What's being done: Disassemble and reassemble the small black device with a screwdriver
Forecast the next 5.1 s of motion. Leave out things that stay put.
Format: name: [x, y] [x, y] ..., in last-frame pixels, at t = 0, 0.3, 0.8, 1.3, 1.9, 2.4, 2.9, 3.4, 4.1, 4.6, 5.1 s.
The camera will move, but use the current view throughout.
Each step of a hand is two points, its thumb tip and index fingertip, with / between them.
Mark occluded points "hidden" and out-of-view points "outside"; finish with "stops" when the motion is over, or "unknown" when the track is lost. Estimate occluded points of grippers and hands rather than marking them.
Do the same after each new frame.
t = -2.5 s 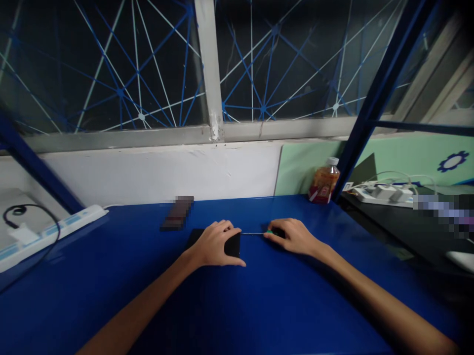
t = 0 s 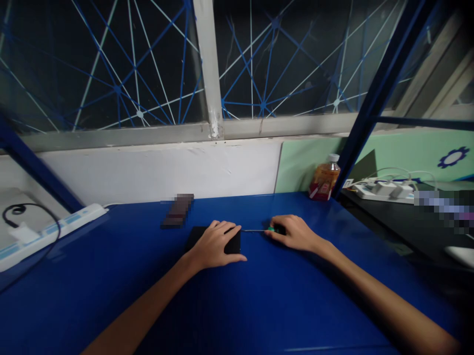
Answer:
green and black screwdriver: [270, 230] [271, 230] [273, 228] [272, 229] [277, 224] [271, 233] [269, 234] [266, 239] stops
left hand: [246, 261]/[244, 228] [246, 263]/[249, 236] [246, 255]/[249, 234] [246, 259]/[252, 235] [244, 260]/[248, 231] [241, 246]/[240, 220] [241, 245]/[241, 219] [241, 251]/[242, 224] unknown
right hand: [268, 231]/[272, 231] [269, 231]/[273, 230] [271, 228]/[276, 229] [271, 230]/[276, 231] [274, 224]/[280, 228] [269, 235]/[273, 239] [268, 237]/[272, 240] [265, 240]/[275, 247] [265, 252]/[272, 246] [265, 244]/[272, 243] [261, 244]/[274, 250]

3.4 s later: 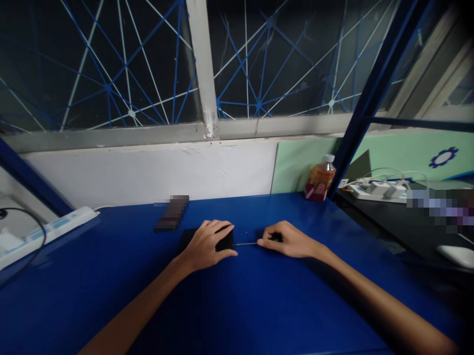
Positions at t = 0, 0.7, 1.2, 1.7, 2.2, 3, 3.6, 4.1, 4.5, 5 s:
right hand: [260, 243]/[271, 249] [261, 255]/[268, 248] [261, 246]/[268, 246] [257, 246]/[269, 252] [255, 250]/[265, 245] [258, 248]/[268, 245] [260, 240]/[262, 243] [259, 249]/[264, 242] [260, 244]/[262, 242] [260, 248]/[262, 243]

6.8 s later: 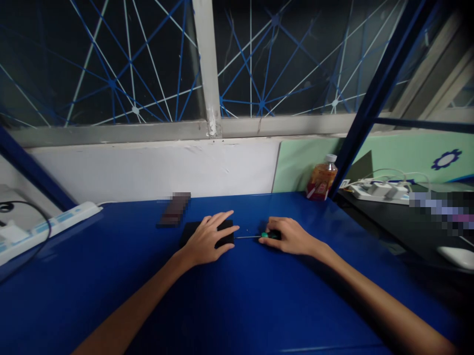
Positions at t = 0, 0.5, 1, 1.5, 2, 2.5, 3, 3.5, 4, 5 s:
green and black screwdriver: [264, 236] [264, 236] [265, 237] [265, 238] [268, 235] [279, 220] [277, 223] [275, 225] [271, 226] [278, 229]
black device body with green circuit board: [209, 234] [209, 233] [209, 234] [208, 234] [207, 235] [207, 234] [213, 231] [222, 235] [229, 232] [230, 231]
left hand: [232, 243]/[241, 228] [231, 243]/[237, 238] [233, 244]/[238, 238] [233, 244]/[239, 234] [241, 253]/[245, 242] [240, 250]/[249, 235] [229, 244]/[230, 221] [239, 249]/[239, 225] [241, 244]/[242, 222] [225, 241]/[222, 226]
right hand: [262, 240]/[268, 238] [263, 238]/[265, 239] [262, 243]/[263, 236] [265, 245]/[269, 240] [269, 241]/[273, 235] [277, 227]/[286, 224] [276, 227]/[283, 226] [276, 227]/[280, 226] [274, 229]/[277, 226] [247, 266]/[238, 231]

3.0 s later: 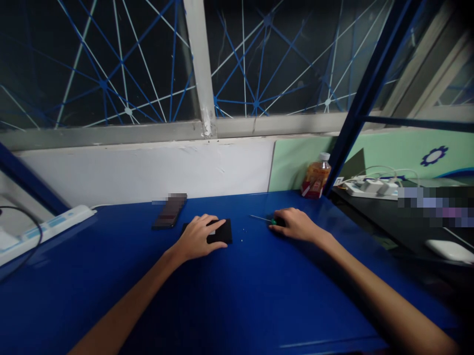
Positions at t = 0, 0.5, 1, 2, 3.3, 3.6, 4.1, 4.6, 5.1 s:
green and black screwdriver: [273, 222] [272, 224] [267, 225] [262, 228] stops
black device body with green circuit board: [210, 232] [218, 235] [226, 233] [226, 231] [226, 237] [226, 243] [226, 246] stops
left hand: [225, 244]/[227, 221] [235, 248]/[235, 225] [237, 244]/[238, 222] [221, 241]/[218, 226] [221, 246]/[214, 228] [222, 254]/[212, 233] [220, 262]/[213, 234] [220, 263]/[212, 237] [220, 269]/[212, 241]
right hand: [272, 226]/[279, 224] [271, 226]/[276, 225] [270, 228]/[273, 225] [243, 265]/[234, 231] [246, 265]/[239, 230] [247, 265]/[240, 232] [247, 265]/[241, 232] [247, 264]/[243, 230] [248, 270]/[242, 234]

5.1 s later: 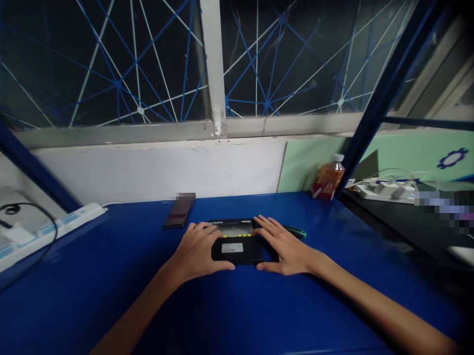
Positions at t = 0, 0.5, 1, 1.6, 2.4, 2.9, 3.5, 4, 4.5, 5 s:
green and black screwdriver: [288, 230] [288, 230] [288, 230] [288, 230] [288, 230] [288, 230] [283, 223] [292, 205] [285, 219] [282, 223]
black device body with green circuit board: [237, 249] [240, 252] [237, 252] [234, 240] [247, 274] [246, 259] [245, 251] stops
left hand: [233, 269]/[223, 241] [234, 280]/[223, 248] [223, 276]/[225, 244] [224, 242]/[223, 233] [237, 255]/[235, 267] [232, 245]/[231, 249] [232, 238]/[231, 243] [235, 225]/[238, 221] [264, 230]/[268, 230] [262, 232]/[265, 235]
right hand: [261, 271]/[254, 235] [264, 268]/[255, 235] [262, 269]/[254, 236] [261, 244]/[255, 233] [265, 257]/[272, 255] [263, 240]/[268, 237] [285, 227]/[288, 223] [279, 195]/[284, 198] [264, 206]/[262, 196] [260, 212]/[259, 203]

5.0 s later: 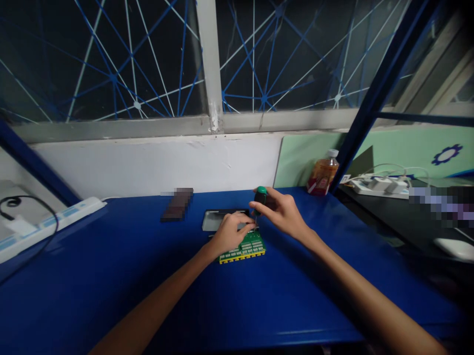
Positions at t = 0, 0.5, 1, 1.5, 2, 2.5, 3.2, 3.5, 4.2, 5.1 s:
right hand: [253, 205]/[253, 197] [253, 205]/[251, 196] [249, 211]/[250, 203] [248, 215]/[248, 206] [247, 214]/[247, 205] [246, 216]/[254, 216] [246, 214]/[247, 214] stops

